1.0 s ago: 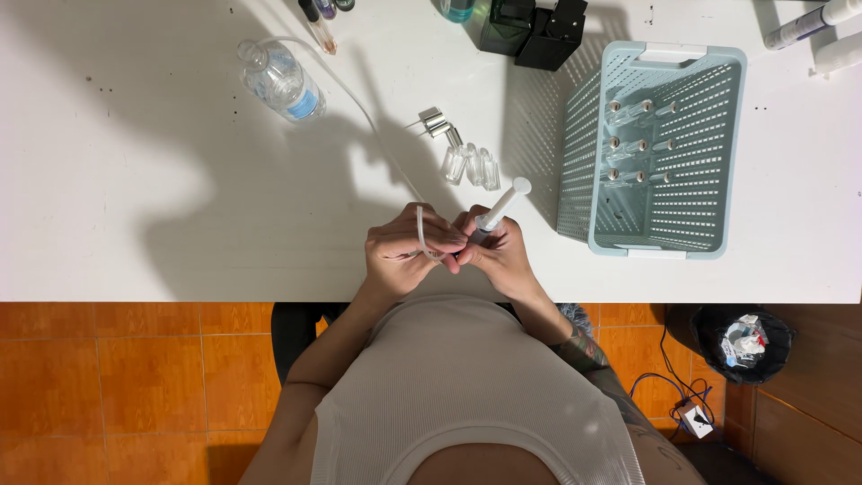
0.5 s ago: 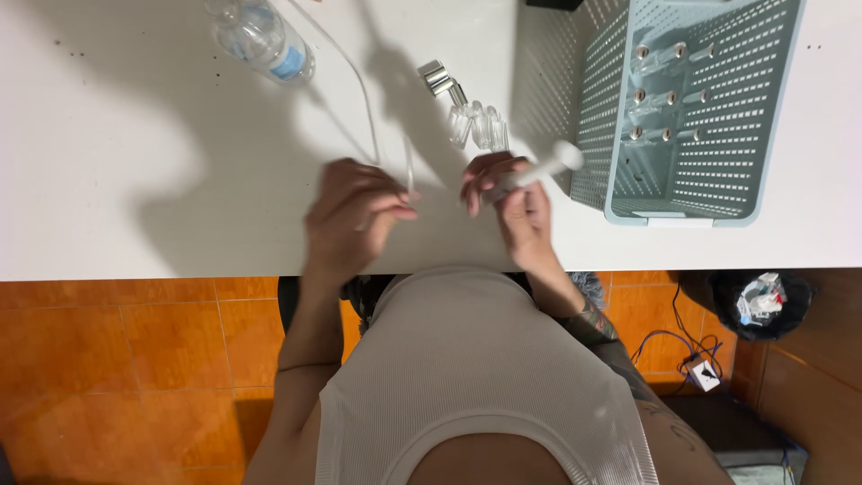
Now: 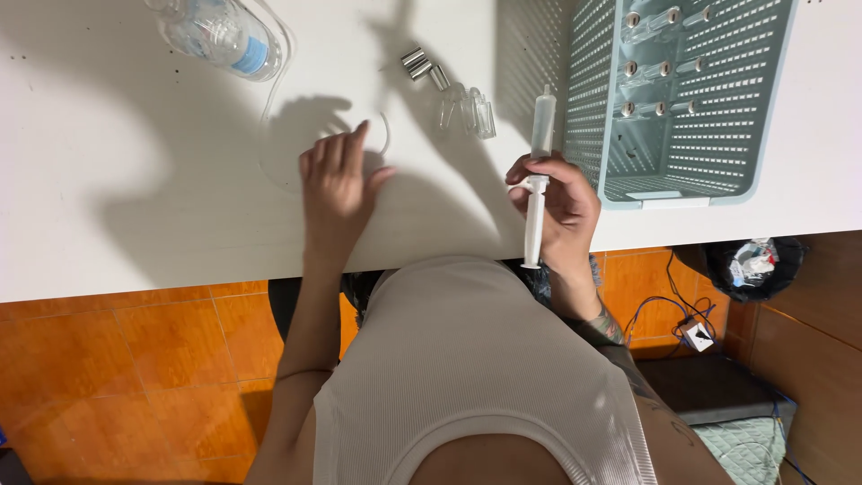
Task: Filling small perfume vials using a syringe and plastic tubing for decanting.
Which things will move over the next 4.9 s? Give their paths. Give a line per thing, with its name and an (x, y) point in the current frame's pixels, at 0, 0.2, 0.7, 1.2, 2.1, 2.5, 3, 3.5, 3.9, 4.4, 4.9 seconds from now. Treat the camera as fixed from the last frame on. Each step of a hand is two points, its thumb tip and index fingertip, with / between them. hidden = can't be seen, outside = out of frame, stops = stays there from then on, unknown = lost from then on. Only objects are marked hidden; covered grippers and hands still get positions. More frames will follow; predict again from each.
clear plastic syringe: (539, 178) (522, 178) (538, 182) (565, 199) (571, 197) (567, 195) (570, 193) (568, 193) (567, 194) (564, 194) (555, 189)
small clear glass vial: (448, 110) (448, 110) (435, 116) (437, 147) (450, 165) (451, 167) (452, 168) (452, 170) (451, 172) (449, 173) (440, 172)
left hand: (397, 163)/(366, 126) (451, 145)/(422, 106) (437, 126)/(430, 102) (449, 160)/(438, 133) (455, 170)/(453, 148) (456, 172)/(454, 148) (457, 175)/(454, 150) (457, 177)/(454, 152) (456, 176)/(454, 152) (454, 179)/(451, 154) (448, 179)/(443, 154)
right hand: (511, 190)/(525, 165) (520, 242)/(517, 157) (519, 291)/(536, 153) (651, 277)/(572, 183) (676, 259)/(579, 177) (692, 251)/(569, 180) (691, 240)/(582, 183) (692, 231)/(579, 187) (692, 226)/(579, 188) (685, 219)/(580, 189) (670, 212)/(574, 187)

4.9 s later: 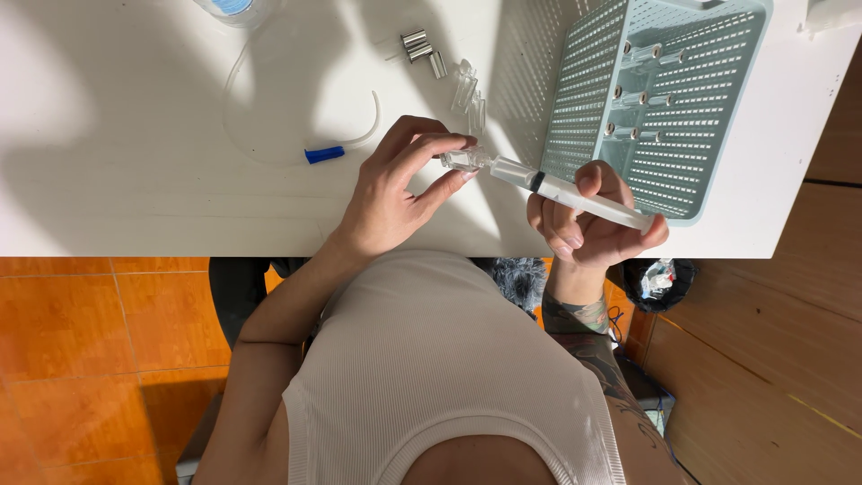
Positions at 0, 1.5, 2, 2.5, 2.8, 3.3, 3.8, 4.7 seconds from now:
clear plastic syringe: (567, 193) outside outside outside outside outside outside (509, 85)
small clear glass vial: (462, 159) (370, 174) (376, 174) (381, 171) (383, 170) (384, 171) (379, 169) (357, 160)
left hand: (467, 168)/(470, 141) (385, 184)/(373, 162) (390, 186)/(380, 163) (394, 187)/(386, 161) (395, 185)/(388, 162) (396, 185)/(387, 162) (394, 184)/(382, 163) (371, 175)/(354, 150)
right hand: (670, 226)/(587, 193) outside outside outside outside outside outside (486, 133)/(485, 109)

